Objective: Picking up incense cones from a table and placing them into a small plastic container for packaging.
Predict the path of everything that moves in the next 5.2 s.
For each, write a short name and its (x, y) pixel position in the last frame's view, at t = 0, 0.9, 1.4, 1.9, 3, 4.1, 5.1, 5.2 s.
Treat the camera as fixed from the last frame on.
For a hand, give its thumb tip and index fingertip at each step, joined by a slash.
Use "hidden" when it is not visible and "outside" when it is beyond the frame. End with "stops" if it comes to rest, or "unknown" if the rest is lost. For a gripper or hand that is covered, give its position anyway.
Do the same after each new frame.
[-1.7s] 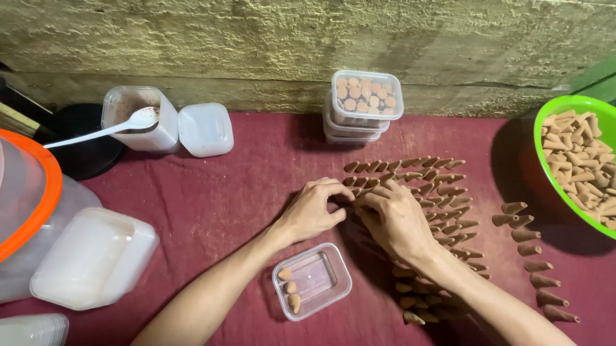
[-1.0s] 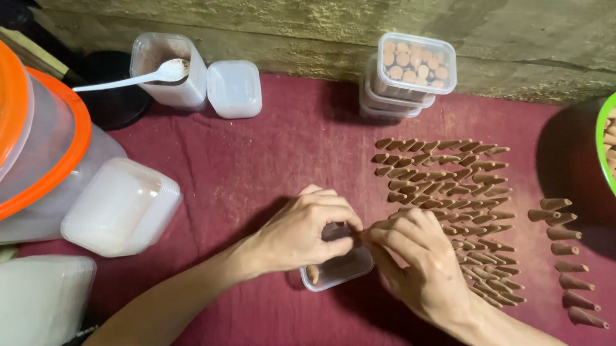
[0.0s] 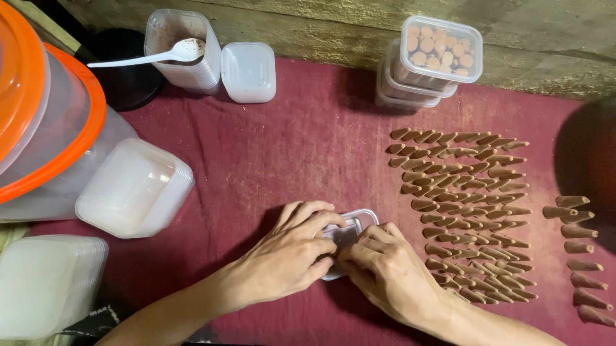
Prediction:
brown incense cone: hidden (399, 164) (399, 162) (394, 188) (331, 242) stops
brown incense cone: hidden hidden hidden hidden hidden (397, 151) (379, 175) (373, 187)
left hand: (332, 260)/(332, 256) (389, 173)/(397, 161) (392, 166)/(399, 157) (390, 194)/(394, 187) (335, 250)/(337, 235) (377, 171)/(377, 167) (360, 144)/(373, 156) (367, 177)/(370, 169)
right hand: (340, 269)/(340, 262) (413, 173)/(419, 164) (408, 170)/(410, 162) (408, 204)/(409, 189) (337, 251)/(335, 242) (402, 161)/(410, 153) (394, 184)/(395, 176) (388, 196)/(388, 189)

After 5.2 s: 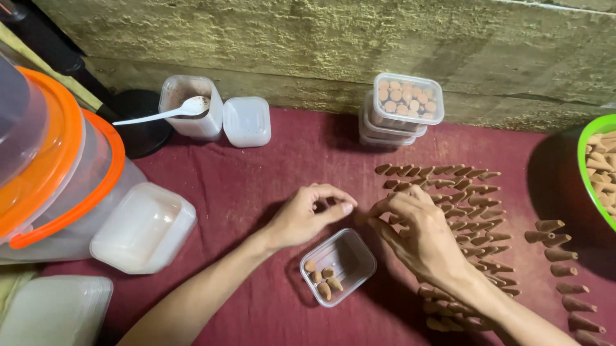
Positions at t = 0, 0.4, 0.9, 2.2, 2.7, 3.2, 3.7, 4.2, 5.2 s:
brown incense cone: (362, 217) (336, 246) hidden (320, 265) (320, 266) (320, 266) (320, 266) (320, 266) hidden
brown incense cone: hidden hidden hidden hidden (382, 170) (382, 170) (383, 172) (361, 208) (346, 268)
left hand: (353, 208)/(356, 201) (334, 258)/(336, 243) (326, 266)/(321, 265) (316, 241)/(316, 230) (317, 238)/(318, 233) (348, 203)/(350, 199) (332, 156)/(346, 167) (281, 147)/(305, 164) (340, 270)/(337, 257)
right hand: (374, 225)/(373, 218) (341, 261)/(340, 249) (333, 266)/(332, 265) (322, 269)/(324, 269) (344, 251)/(347, 245) (388, 183)/(391, 175) (385, 178)/(386, 173) (367, 215)/(371, 207) (347, 276)/(350, 273)

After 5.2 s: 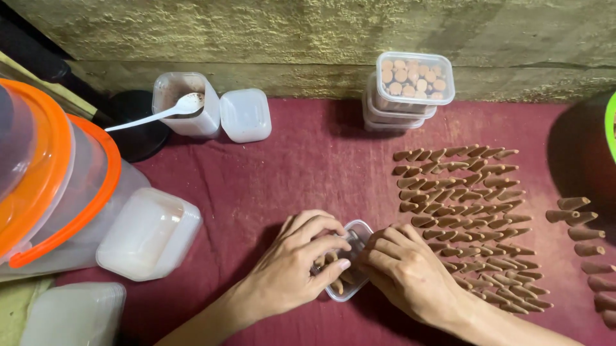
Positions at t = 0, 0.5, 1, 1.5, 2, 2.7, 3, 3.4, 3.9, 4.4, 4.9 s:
brown incense cone: (357, 260) (353, 261) (350, 276) (359, 268) stops
brown incense cone: hidden hidden hidden hidden (415, 205) (409, 208) (390, 227) (357, 250) (347, 255) (347, 257) (351, 254)
left hand: (350, 264)/(347, 250) (340, 265)/(338, 253) (339, 256)/(337, 254) (345, 262)/(344, 256) (399, 215)/(400, 208) (397, 212)/(405, 210) (377, 227)/(386, 229) (347, 254)/(359, 246) (336, 252)/(350, 240) (341, 260)/(340, 250) (343, 255)/(340, 249)
right hand: (359, 269)/(362, 265) (351, 266)/(358, 263) (348, 274)/(357, 274) (371, 257)/(373, 246) (430, 217)/(437, 209) (412, 219)/(412, 214) (393, 239)/(387, 225) (372, 259)/(360, 246) (361, 261)/(354, 250) (356, 261)/(351, 251) (363, 261)/(362, 254)

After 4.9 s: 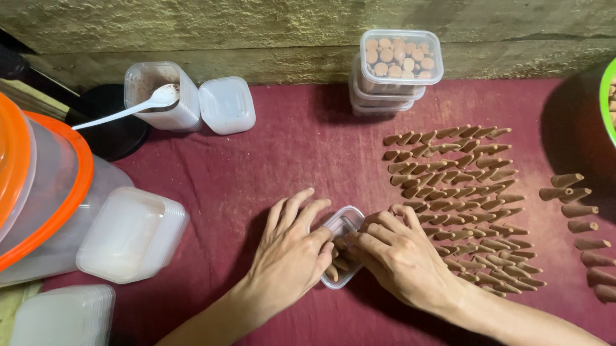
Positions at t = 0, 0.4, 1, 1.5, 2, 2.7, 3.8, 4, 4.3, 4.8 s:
brown incense cone: hidden hidden hidden (396, 169) (397, 177) (349, 229) (331, 236) stops
left hand: (331, 245)/(329, 239) (331, 247)/(331, 238) (371, 208)/(364, 190) (382, 192)/(383, 178) (365, 213)/(371, 197) (325, 243)/(328, 232) (330, 227)/(327, 215) (342, 212)/(338, 200) (373, 187)/(377, 176) (390, 177)/(396, 162)
right hand: (352, 249)/(351, 243) (360, 252)/(357, 244) (408, 181)/(414, 171) (406, 190)/(409, 180) (409, 188)/(410, 177) (363, 238)/(361, 232) (354, 227)/(360, 230) (383, 205)/(385, 191) (412, 179)/(419, 170) (407, 181)/(411, 169)

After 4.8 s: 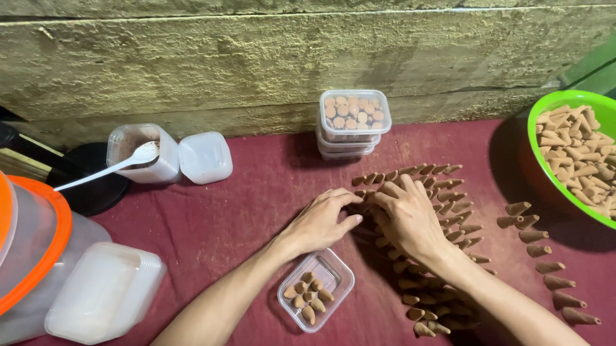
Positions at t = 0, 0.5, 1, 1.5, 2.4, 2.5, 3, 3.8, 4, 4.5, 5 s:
brown incense cone: (366, 207) (362, 208) (360, 230) (336, 278) (330, 286) (333, 284) (333, 284) hidden hidden hidden hidden
brown incense cone: hidden hidden hidden (354, 196) (354, 196) (354, 196) (358, 195) (357, 227) (350, 242) (344, 253) (339, 262)
left hand: (358, 217)/(363, 201) (355, 219)/(359, 204) (351, 233)/(361, 220) (331, 292)/(335, 279) (328, 321)/(325, 277) (328, 314)/(326, 275) (352, 234)/(353, 202) (342, 287)/(342, 278) (344, 285)/(329, 289) (349, 292)/(335, 288) (341, 288)/(330, 280)
right hand: (377, 218)/(379, 207) (372, 209)/(372, 203) (364, 243)/(362, 231) (345, 286)/(343, 282) (333, 294)/(334, 282) (339, 282)/(338, 275) (372, 207)/(372, 195) (367, 235)/(364, 225) (360, 251)/(358, 240) (354, 261)/(348, 249) (348, 272)/(340, 259)

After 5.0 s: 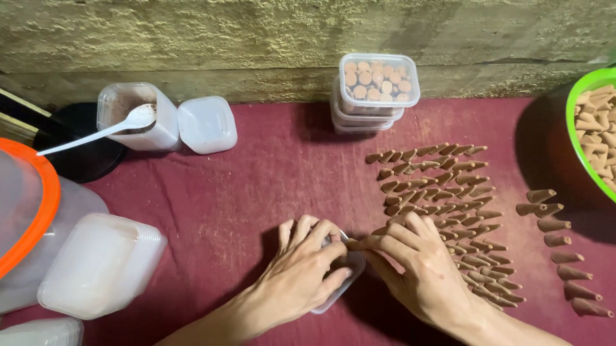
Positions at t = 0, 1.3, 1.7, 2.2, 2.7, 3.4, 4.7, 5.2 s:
brown incense cone: (354, 245) (362, 240) (362, 240) (362, 240) (362, 240) (352, 230) hidden hidden
left hand: (352, 271)/(340, 262) (330, 265)/(335, 251) (336, 263)/(332, 257) (337, 267)/(334, 257) (337, 265)/(334, 251) (335, 267)/(336, 248) (330, 260)/(329, 249) (334, 265)/(331, 253)
right hand: (363, 256)/(355, 242) (350, 275)/(355, 248) (341, 287)/(341, 263) (346, 303)/(351, 263) (355, 298)/(353, 262) (350, 266)/(358, 247) (366, 278)/(352, 264) (342, 269)/(353, 267)

